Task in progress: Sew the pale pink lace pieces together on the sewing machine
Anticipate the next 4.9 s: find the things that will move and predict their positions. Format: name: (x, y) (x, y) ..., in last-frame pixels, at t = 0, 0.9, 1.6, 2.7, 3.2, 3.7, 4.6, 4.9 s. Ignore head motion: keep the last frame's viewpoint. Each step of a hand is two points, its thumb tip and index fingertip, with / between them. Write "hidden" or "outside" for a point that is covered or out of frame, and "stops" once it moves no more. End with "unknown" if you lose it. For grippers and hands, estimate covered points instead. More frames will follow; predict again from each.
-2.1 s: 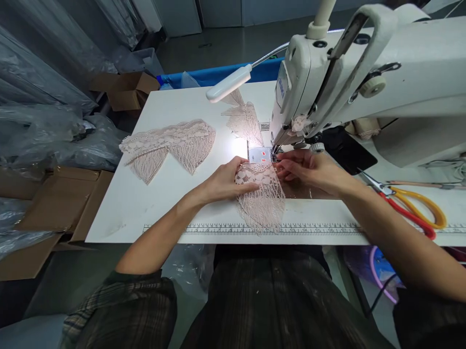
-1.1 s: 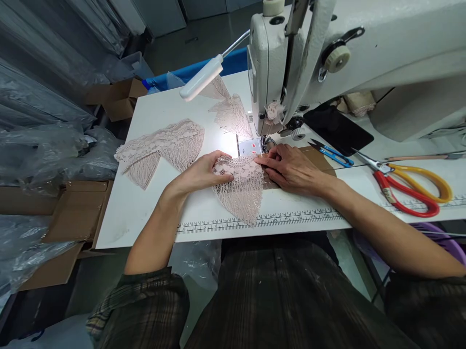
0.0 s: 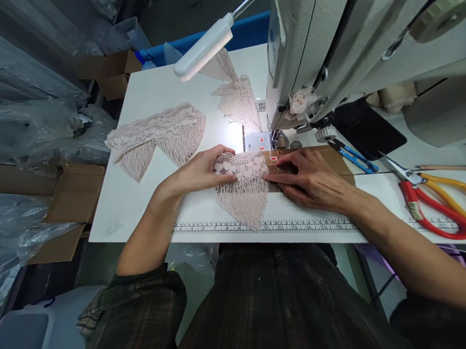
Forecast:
pale pink lace piece: (243, 186) (243, 187) (246, 191) (253, 180) (253, 178) (253, 178) (251, 158) (253, 156)
left hand: (238, 179)/(237, 158) (238, 162)/(237, 155) (259, 176)/(259, 160) (262, 167)/(270, 150) (263, 167)/(272, 150) (267, 171)/(270, 165) (269, 164)/(271, 146) (265, 157)/(268, 141)
right hand: (279, 186)/(262, 180) (277, 187)/(262, 180) (278, 185)/(262, 179) (281, 174)/(271, 167) (281, 176)/(272, 166) (282, 176)/(273, 165) (279, 169)/(272, 156) (283, 167)/(274, 153)

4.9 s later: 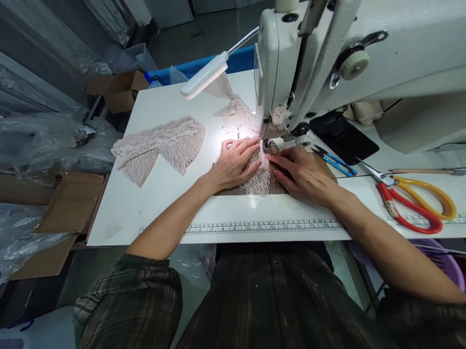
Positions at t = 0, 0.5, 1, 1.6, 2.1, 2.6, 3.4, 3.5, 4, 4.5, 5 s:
pale pink lace piece: (248, 162) (243, 160) (243, 159) (243, 158) (244, 159) (243, 158) (244, 154) (242, 154) (242, 153) (241, 151) (241, 147)
left hand: (258, 163)/(261, 149) (259, 193)/(256, 187) (261, 184)/(257, 177) (261, 184)/(262, 183) (256, 185)/(260, 186) (259, 185)/(262, 185) (259, 186)/(261, 191) (259, 184)/(261, 189) (259, 181)/(260, 182) (262, 173)/(263, 173) (261, 170)/(262, 171)
right hand: (275, 171)/(266, 159) (294, 177)/(280, 168) (265, 184)/(262, 179) (268, 198)/(260, 185) (282, 165)/(265, 159) (280, 169)/(265, 166) (280, 175)/(264, 173) (279, 175)/(264, 173) (277, 174)/(264, 168) (276, 171)/(265, 162) (284, 164)/(271, 158)

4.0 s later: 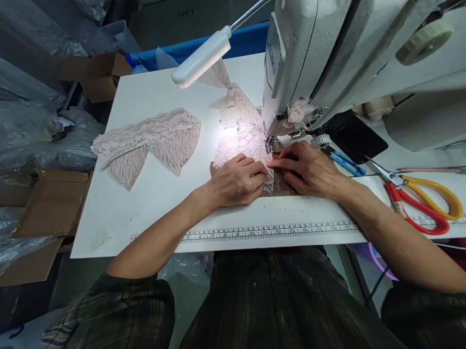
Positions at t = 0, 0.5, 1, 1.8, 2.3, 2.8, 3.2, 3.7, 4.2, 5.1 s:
pale pink lace piece: (243, 151) (242, 149) (243, 144) (242, 146) (241, 144) (240, 140) (240, 139) (240, 136) stops
left hand: (263, 182)/(264, 183) (266, 174)/(266, 173) (264, 170)/(266, 171) (264, 171)/(265, 175) (265, 181)/(264, 177) (261, 176)/(266, 167) (261, 176)/(266, 162) (261, 175)/(266, 159) (262, 174)/(266, 156) (262, 174)/(265, 152)
right hand: (281, 174)/(266, 167) (281, 171)/(267, 160) (289, 164)/(274, 157) (282, 170)/(267, 165) (283, 172)/(268, 165) (279, 168)/(268, 156) (278, 170)/(267, 161) (278, 169)/(269, 158) (280, 169)/(271, 162) (283, 159)/(284, 160)

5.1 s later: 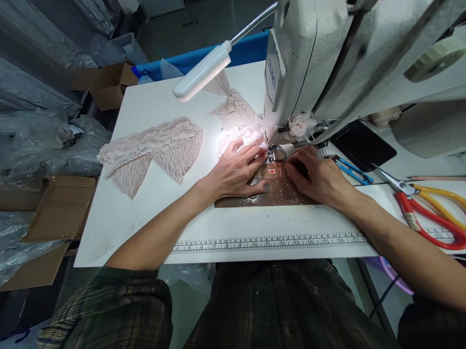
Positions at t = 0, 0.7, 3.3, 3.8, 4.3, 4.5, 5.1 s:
pale pink lace piece: (241, 142) (241, 143) (231, 154) (231, 155) (231, 158) (236, 166) (236, 166)
left hand: (265, 182)/(268, 159) (265, 181)/(269, 160) (249, 138)/(245, 139) (254, 158)/(241, 147) (260, 159)/(251, 163) (268, 161)/(258, 169) (260, 158)/(259, 156)
right hand: (287, 167)/(287, 167) (295, 144)/(290, 161) unknown

